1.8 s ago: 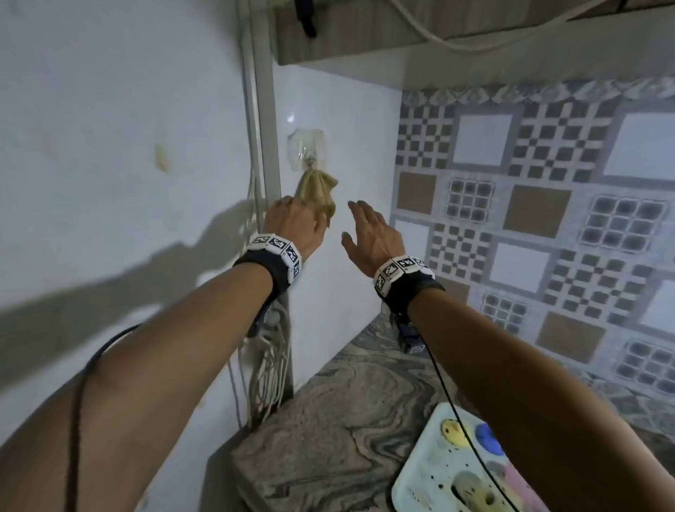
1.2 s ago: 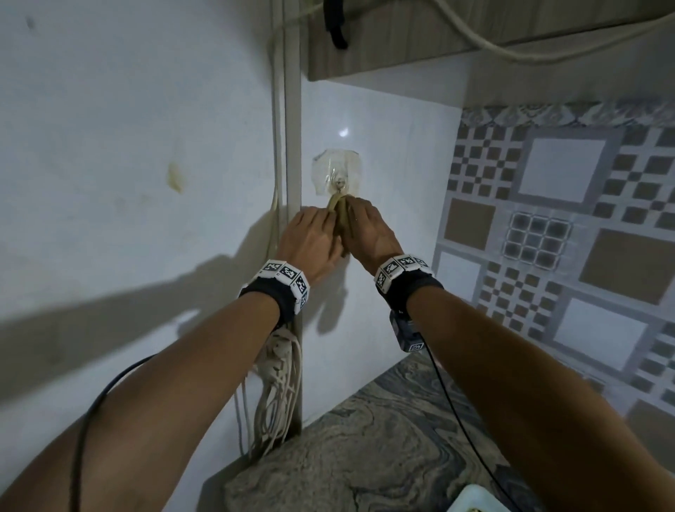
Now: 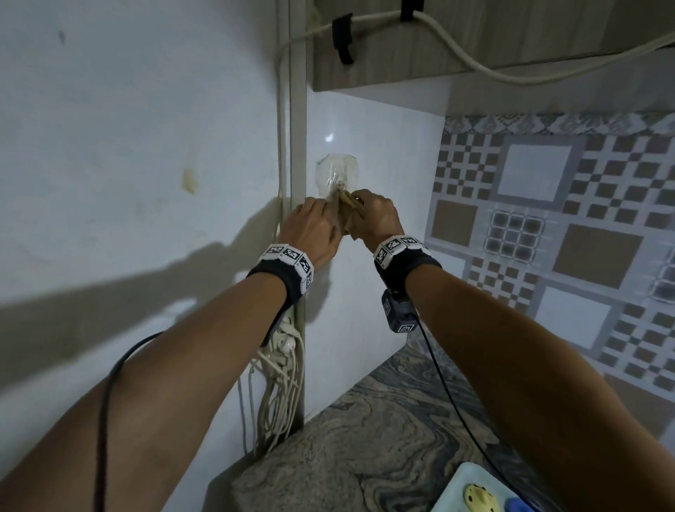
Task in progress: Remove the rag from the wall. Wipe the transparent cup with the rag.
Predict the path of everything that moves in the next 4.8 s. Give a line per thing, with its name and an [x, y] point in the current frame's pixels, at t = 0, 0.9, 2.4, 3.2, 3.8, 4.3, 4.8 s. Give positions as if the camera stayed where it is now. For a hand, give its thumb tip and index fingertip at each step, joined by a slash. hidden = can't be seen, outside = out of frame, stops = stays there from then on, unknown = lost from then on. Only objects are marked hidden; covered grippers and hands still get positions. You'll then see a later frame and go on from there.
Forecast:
tan rag: [347, 208] [507, 417] outside outside outside [494, 491] outside
translucent yellowish cup: outside outside outside outside outside [473, 497] outside
left hand: [333, 228]/[328, 208] [451, 414]/[455, 390] outside outside outside outside/[499, 478] outside/[559, 503]
right hand: [357, 211]/[354, 208] [514, 412]/[521, 406] outside outside outside outside/[505, 490] outside

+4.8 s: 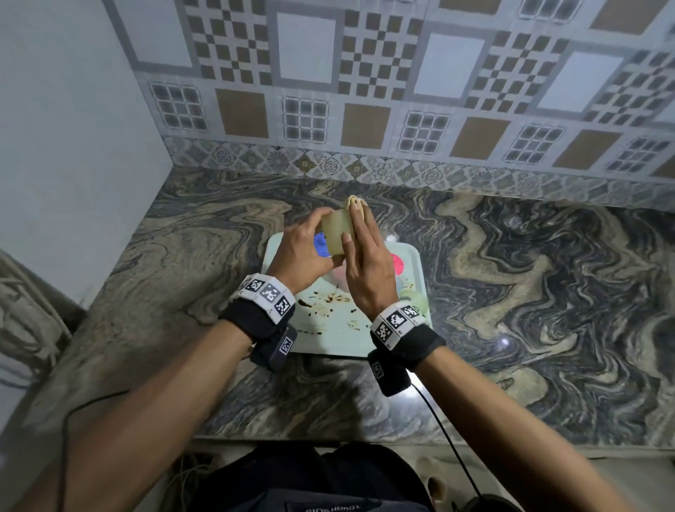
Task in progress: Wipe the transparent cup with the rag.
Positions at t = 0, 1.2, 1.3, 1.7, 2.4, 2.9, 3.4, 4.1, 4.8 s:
tan rag: [354, 204] [388, 189] [390, 188] [402, 184] [403, 175] [408, 158] [399, 171] [382, 197] [384, 200]
translucent yellowish cup: [336, 230] [386, 200] [387, 200] [400, 192] [403, 183] [410, 165] [395, 176] [378, 210] [380, 207]
left hand: [345, 257]/[332, 215] [381, 230]/[372, 186] [382, 230]/[371, 182] [390, 226]/[375, 179] [388, 218]/[380, 167] [389, 202]/[389, 141] [372, 211]/[378, 143] [368, 227]/[354, 189] [372, 207]/[363, 203]
right hand: [349, 234]/[355, 205] [393, 203]/[391, 183] [395, 202]/[394, 185] [408, 201]/[409, 178] [405, 196]/[409, 167] [409, 187]/[419, 153] [399, 182]/[401, 163] [385, 209]/[390, 188] [384, 214]/[393, 190]

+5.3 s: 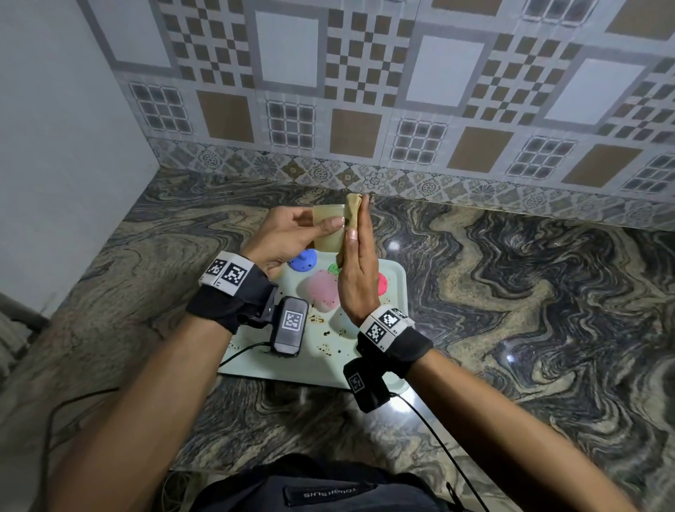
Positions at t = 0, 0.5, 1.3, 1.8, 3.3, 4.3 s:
tan rag: [352, 210] [332, 208] [342, 201] stops
left hand: [339, 221]/[339, 215] [333, 231]/[330, 216] [335, 232]/[331, 214] [345, 229]/[332, 207] [328, 227]/[334, 208] [333, 230]/[331, 195]
right hand: [352, 231]/[364, 201] [345, 227]/[341, 197] [354, 219]/[347, 189] [349, 221]/[344, 191] [349, 219]/[341, 192] [348, 213]/[334, 189]

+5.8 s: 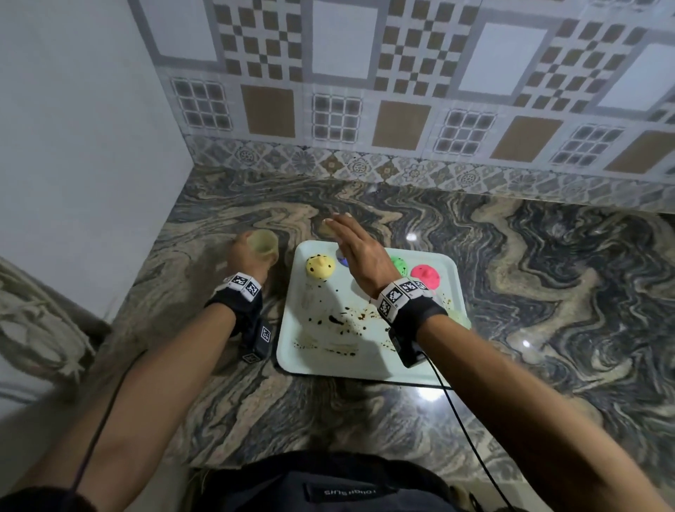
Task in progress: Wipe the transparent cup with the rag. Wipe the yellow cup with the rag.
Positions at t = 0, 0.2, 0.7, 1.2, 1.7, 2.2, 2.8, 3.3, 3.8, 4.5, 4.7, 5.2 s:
tan rag: [329, 228] [330, 226] [364, 242] [379, 252] [355, 225] [364, 211] [363, 206] [367, 205] [370, 203] [377, 189] [377, 189] [360, 194]
translucent yellowish cup: [263, 245] [264, 237] [279, 238] [279, 238] [279, 238] [279, 238] [279, 238] [279, 238] [279, 238] [279, 238] hidden hidden
yellow lid with knob: [320, 266] [320, 266] [323, 266] [319, 261] [336, 220] [343, 204] [351, 197] [354, 196] [353, 194] [357, 187] [357, 185] [340, 201]
left hand: [277, 258]/[256, 238] [280, 250]/[253, 224] [322, 271]/[325, 258] [320, 261]/[315, 255] [338, 227]/[337, 218] [344, 215]/[343, 196] [351, 211]/[358, 196] [356, 209]/[358, 193] [355, 206]/[352, 190] [353, 191]/[357, 182] [359, 197]/[359, 175] [337, 207]/[346, 187]
right hand: [342, 240]/[329, 221] [345, 239]/[332, 219] [378, 253]/[365, 236] [392, 260]/[377, 246] [361, 239]/[360, 209] [373, 230]/[373, 207] [370, 228]/[367, 203] [376, 220]/[370, 200] [378, 208]/[373, 192] [383, 194]/[383, 175] [382, 192]/[382, 173] [367, 202]/[362, 183]

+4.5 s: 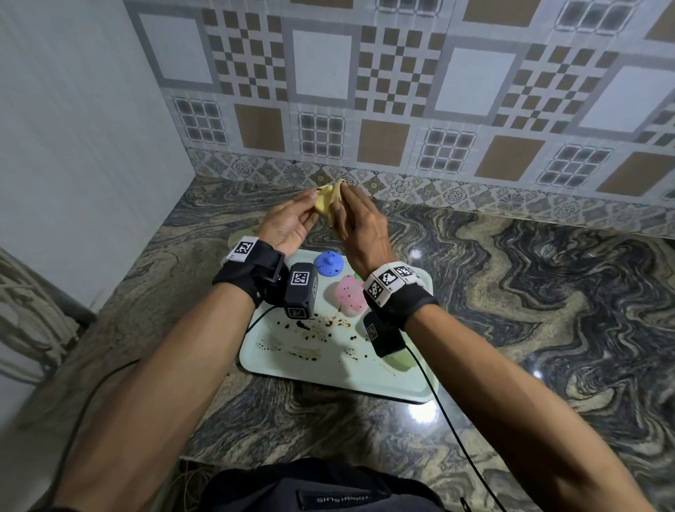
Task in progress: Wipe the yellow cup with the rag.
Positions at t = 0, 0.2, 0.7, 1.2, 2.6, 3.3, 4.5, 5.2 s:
tan rag: [335, 198] [335, 199] [318, 203] [327, 196] [330, 180] [331, 184] [334, 177] [338, 169]
yellow lid with knob: [325, 197] [324, 195] [306, 210] [313, 200] [315, 179] [316, 184] [316, 193] [317, 181]
left hand: [316, 200]/[320, 192] [319, 206]/[322, 186] [297, 214]/[307, 196] [307, 209]/[309, 193] [309, 186]/[306, 171] [313, 192]/[309, 171] [309, 191]/[316, 175] [305, 168]/[308, 164]
right hand: [339, 204]/[342, 186] [338, 202]/[342, 185] [323, 211]/[322, 193] [329, 206]/[327, 193] [336, 183]/[335, 169] [338, 184]/[336, 167] [333, 190]/[336, 158] [334, 188]/[334, 162]

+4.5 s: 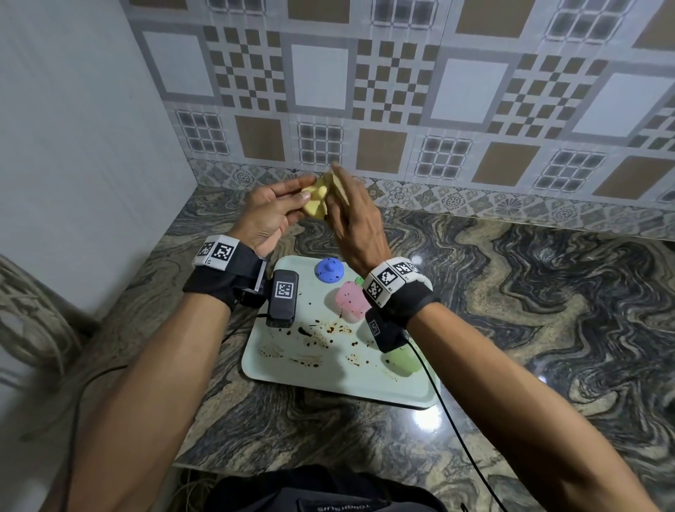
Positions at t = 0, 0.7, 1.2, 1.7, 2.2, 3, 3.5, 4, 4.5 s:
tan rag: [333, 185] [337, 177] [355, 180] [334, 181] [351, 182] [352, 181] [345, 173] [339, 187] [336, 233]
yellow lid with knob: [315, 201] [316, 189] [315, 189] [314, 181] [329, 188] [319, 188] [325, 174] [319, 186] [316, 235]
left hand: [309, 199]/[316, 183] [305, 177]/[308, 172] [301, 186]/[304, 177] [310, 182]/[307, 171] [320, 190]/[314, 176] [314, 191]/[311, 170] [323, 192]/[317, 161] [315, 201]/[308, 172] [312, 246]/[306, 224]
right hand: [332, 197]/[334, 167] [333, 196]/[333, 170] [360, 176]/[359, 164] [323, 198]/[324, 187] [357, 175]/[348, 189] [359, 179]/[359, 161] [348, 172]/[346, 162] [351, 177]/[344, 183] [345, 233]/[344, 215]

